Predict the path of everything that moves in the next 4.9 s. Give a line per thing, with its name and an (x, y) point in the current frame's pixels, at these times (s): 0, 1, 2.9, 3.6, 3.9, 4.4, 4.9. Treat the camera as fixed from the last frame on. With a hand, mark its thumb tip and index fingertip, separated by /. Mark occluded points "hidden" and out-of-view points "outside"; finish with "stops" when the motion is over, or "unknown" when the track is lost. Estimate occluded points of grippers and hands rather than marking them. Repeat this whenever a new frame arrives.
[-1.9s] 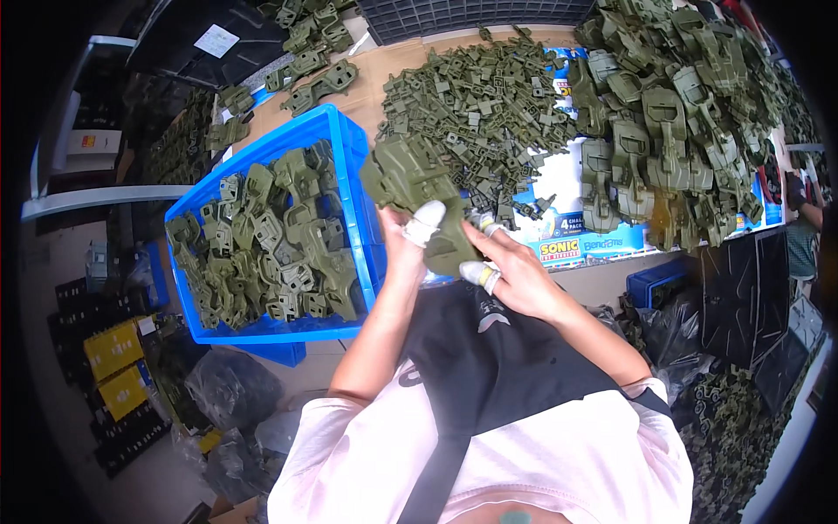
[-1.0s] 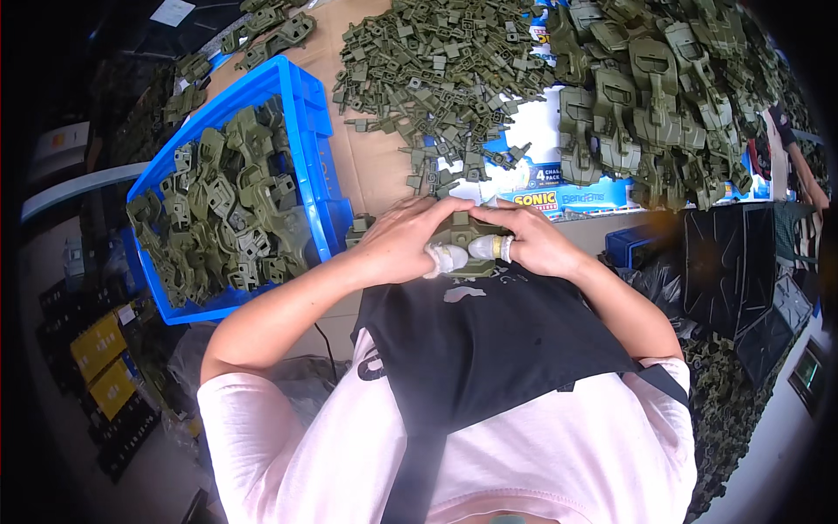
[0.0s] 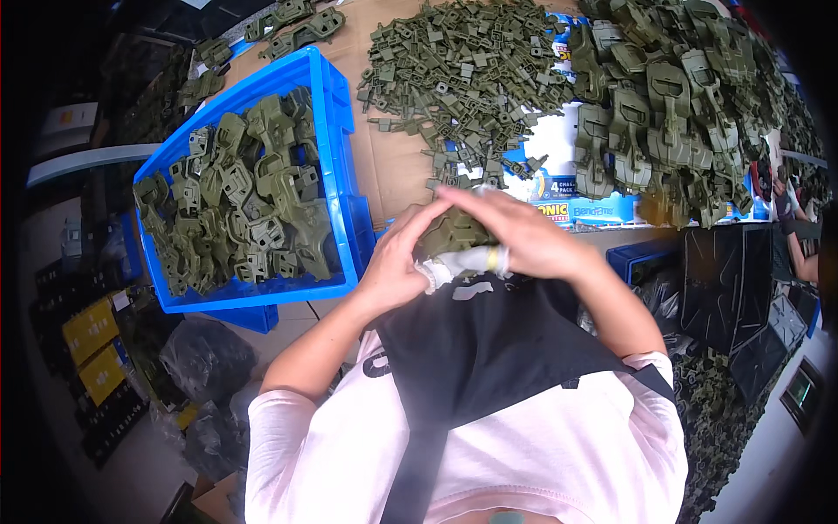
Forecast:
olive green plastic toy body: (456, 236) (519, 244) hidden hidden hidden hidden hidden
olive green plastic shell half: hidden hidden (213, 237) (293, 165) (388, 186) (362, 182) (431, 211)
olive green plastic shell half: hidden hidden hidden (332, 160) (420, 181) (414, 122) (414, 122)
small olive green plastic piece: hidden hidden hidden hidden hidden (532, 172) (481, 171)
left hand: (448, 265)/(451, 197) (496, 242)/(509, 197) (186, 227)/(169, 223) (293, 186)/(290, 157) (430, 236)/(387, 158) (334, 173)/(376, 153) (440, 196)/(443, 165)
right hand: (467, 257)/(446, 183) (543, 259)/(540, 192) unknown

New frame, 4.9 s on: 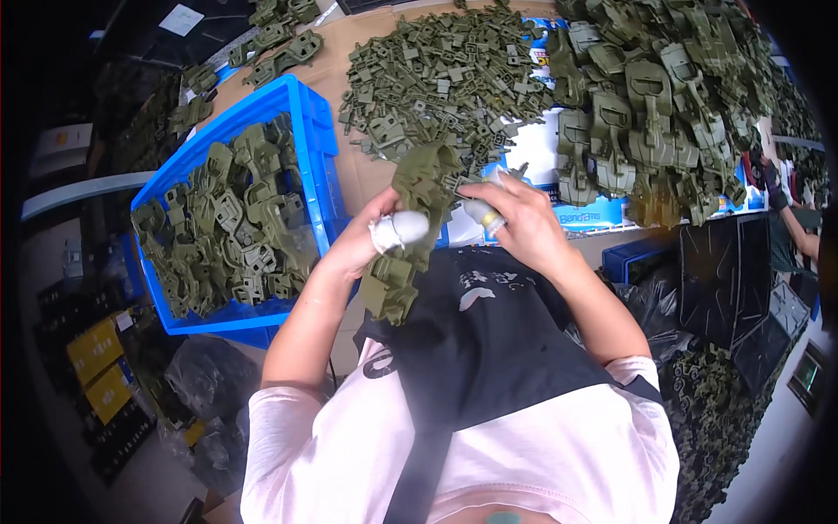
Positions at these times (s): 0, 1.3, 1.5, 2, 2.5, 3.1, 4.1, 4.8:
olive green plastic shell half: (410, 233) (399, 215) (418, 229) (417, 243) (407, 231) (360, 204) (442, 251) (439, 239)
olive green plastic shell half: (395, 141) (395, 141) (395, 141) (395, 141) (395, 141) (388, 169) (450, 266) (437, 260)
small olive green plastic piece: hidden (514, 174) (445, 260) (437, 269) hidden hidden hidden hidden
left hand: (417, 218)/(421, 186) (387, 181)/(411, 188) (415, 195)/(427, 195) (430, 203)/(446, 204) (399, 206)/(410, 203) (365, 190)/(337, 164) (429, 277)/(457, 216) (403, 292)/(394, 204)
right hand: (484, 210)/(469, 190) (510, 197)/(513, 182) (486, 271)/(456, 259) (462, 273)/(451, 269) (456, 265)/(430, 257) (417, 215)/(422, 155) (488, 268)/(466, 227) (502, 264)/(486, 213)

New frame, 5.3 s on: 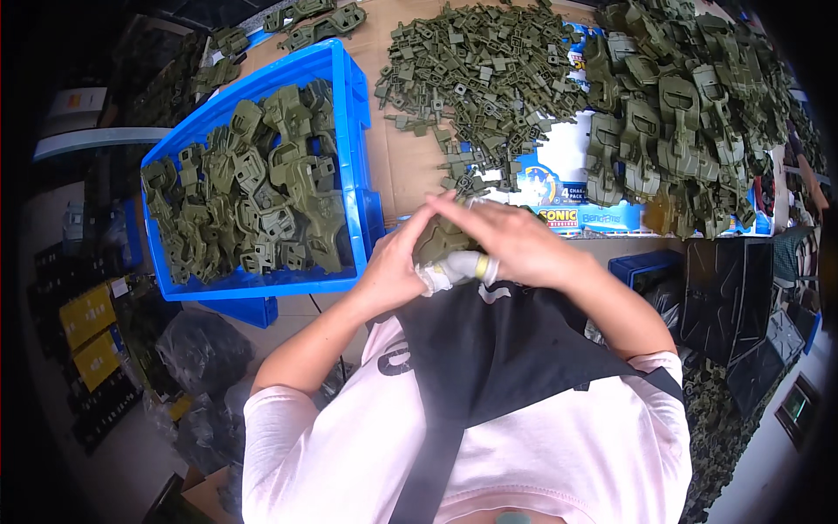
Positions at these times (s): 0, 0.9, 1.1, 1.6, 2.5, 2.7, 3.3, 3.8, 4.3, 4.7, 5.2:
olive green plastic shell half: (452, 233) (509, 230) (581, 203) (752, 156) hidden hidden hidden hidden hidden hidden hidden
olive green plastic shell half: (448, 244) (503, 237) (571, 215) (757, 166) hidden hidden hidden hidden hidden hidden hidden
olive green plastic shell half: hidden hidden hidden hidden hidden (202, 235) (399, 155) (373, 180) (389, 186) (451, 204) (466, 225)
olive green plastic shell half: hidden hidden hidden hidden hidden hidden (410, 121) (446, 132) (425, 130) stops
small olive green plastic piece: hidden hidden hidden hidden hidden hidden hidden hidden (498, 122) (497, 175) (500, 192)
left hand: (462, 276)/(449, 195) (480, 236)/(493, 178) (504, 249)/(484, 85) (668, 200)/(688, 86) (216, 259)/(184, 255) (224, 243)/(194, 234) (425, 249)/(324, 155) (355, 193)/(377, 167) (373, 165)/(397, 154) (460, 205)/(468, 164) (466, 253)/(475, 188)
right hand: (460, 268)/(434, 198) (526, 262)/(532, 167) (611, 264)/(656, 185) (770, 222)/(785, 199) unknown

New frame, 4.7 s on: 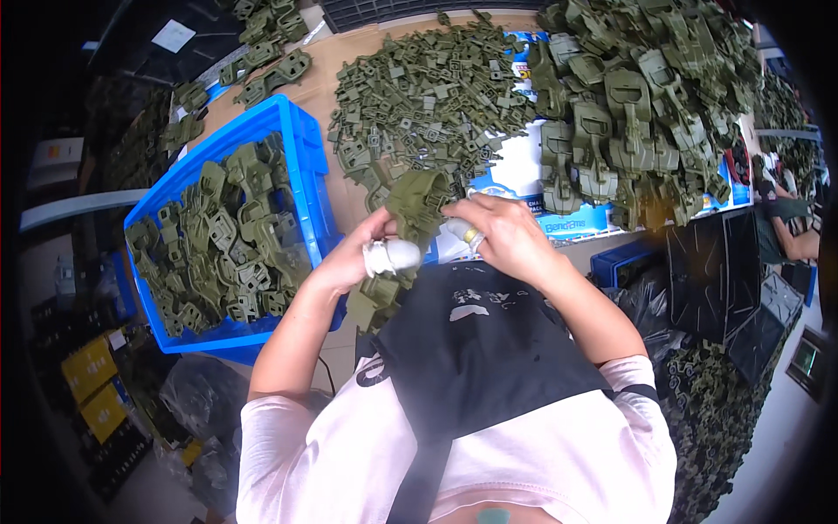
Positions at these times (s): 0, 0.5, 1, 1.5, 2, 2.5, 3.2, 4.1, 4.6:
olive green plastic shell half: (397, 249) (412, 267) (366, 227) (407, 241) (407, 255) (367, 217) (396, 135) (520, 214) (455, 157)
olive green plastic shell half: (367, 170) (367, 170) (367, 170) (367, 170) (367, 170) (367, 170) (367, 170) (391, 147) (429, 154)
small olive green plastic piece: hidden hidden (495, 135) (437, 271) (430, 287) hidden hidden hidden hidden
left hand: (408, 246)/(415, 202) (423, 288)/(426, 224) (360, 209)/(369, 195) (405, 209)/(422, 213) (414, 226)/(418, 221) (342, 228)/(318, 196) (318, 160)/(298, 134) (374, 155)/(398, 145) (416, 159)/(409, 142)
right hand: (472, 229)/(452, 208) (479, 238)/(449, 229) (483, 148)/(482, 133) (475, 277)/(450, 265) (459, 289)/(434, 287) (368, 245)/(354, 230) (371, 220)/(353, 172) (563, 234)/(534, 207) (460, 224)/(491, 166)

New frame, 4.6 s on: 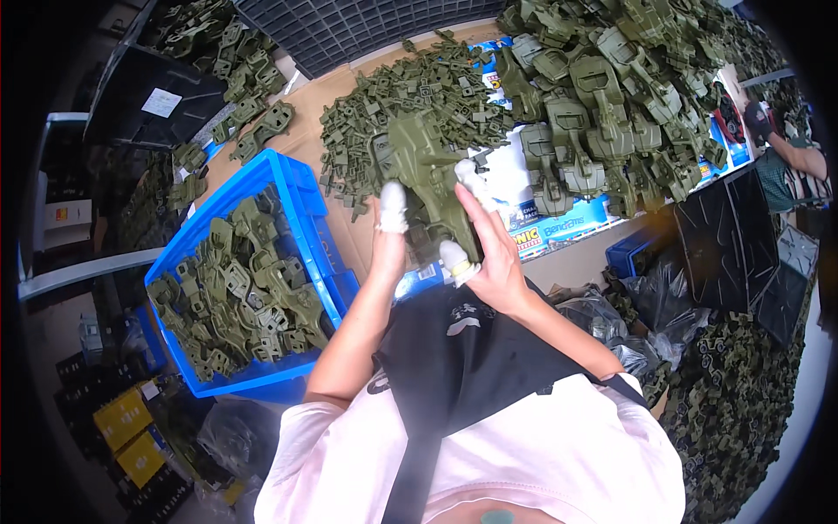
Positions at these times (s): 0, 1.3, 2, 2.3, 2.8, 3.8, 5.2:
olive green plastic shell half: (432, 183) (442, 228) (440, 300) (449, 297) (446, 297) (414, 298) (612, 241)
olive green plastic shell half: (403, 186) (439, 217) (442, 289) (453, 287) (449, 287) (426, 286) (573, 231)
left hand: (400, 190)/(393, 175) (427, 284)/(421, 244) (435, 309)/(455, 253) (438, 311)/(461, 256) (437, 307)/(456, 251) (441, 327)/(418, 253) (543, 271)/(509, 151)
right hand: (447, 246)/(464, 186) (489, 261)/(490, 211) (488, 300)/(459, 262) (489, 295)/(461, 264) (481, 301)/(464, 262) (438, 321)/(403, 260) (627, 264)/(640, 213)

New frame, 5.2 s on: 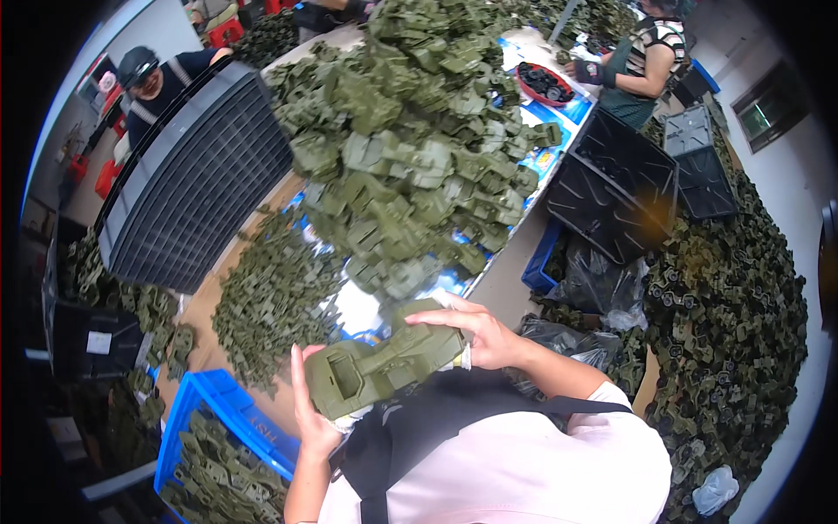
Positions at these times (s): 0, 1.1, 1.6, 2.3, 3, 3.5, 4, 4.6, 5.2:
olive green plastic shell half: hidden hidden hidden (270, 466) (275, 447) (280, 454) (314, 435) (327, 447) (304, 438)
olive green plastic shell half: hidden hidden hidden (268, 455) (269, 444) (243, 426) (243, 426) (243, 426) hidden
small olive green plastic piece: hidden hidden hidden hidden hidden (348, 336) (308, 400) (315, 410) hidden
left hand: (372, 399)/(288, 342) (389, 262)/(383, 236) (354, 380)/(337, 366) (296, 490)/(271, 485) (309, 468)/(259, 457) (252, 468)/(270, 442) (306, 433)/(291, 398) (333, 450)/(305, 410) (275, 432)/(292, 421)
right hand: (437, 355)/(412, 317) (502, 170)/(461, 139) (380, 348)/(333, 280) (297, 458)/(272, 437) (319, 451)/(294, 429) (345, 348)/(345, 332) (336, 402)/(312, 399) (334, 407)/(319, 410) (355, 360)/(356, 348)

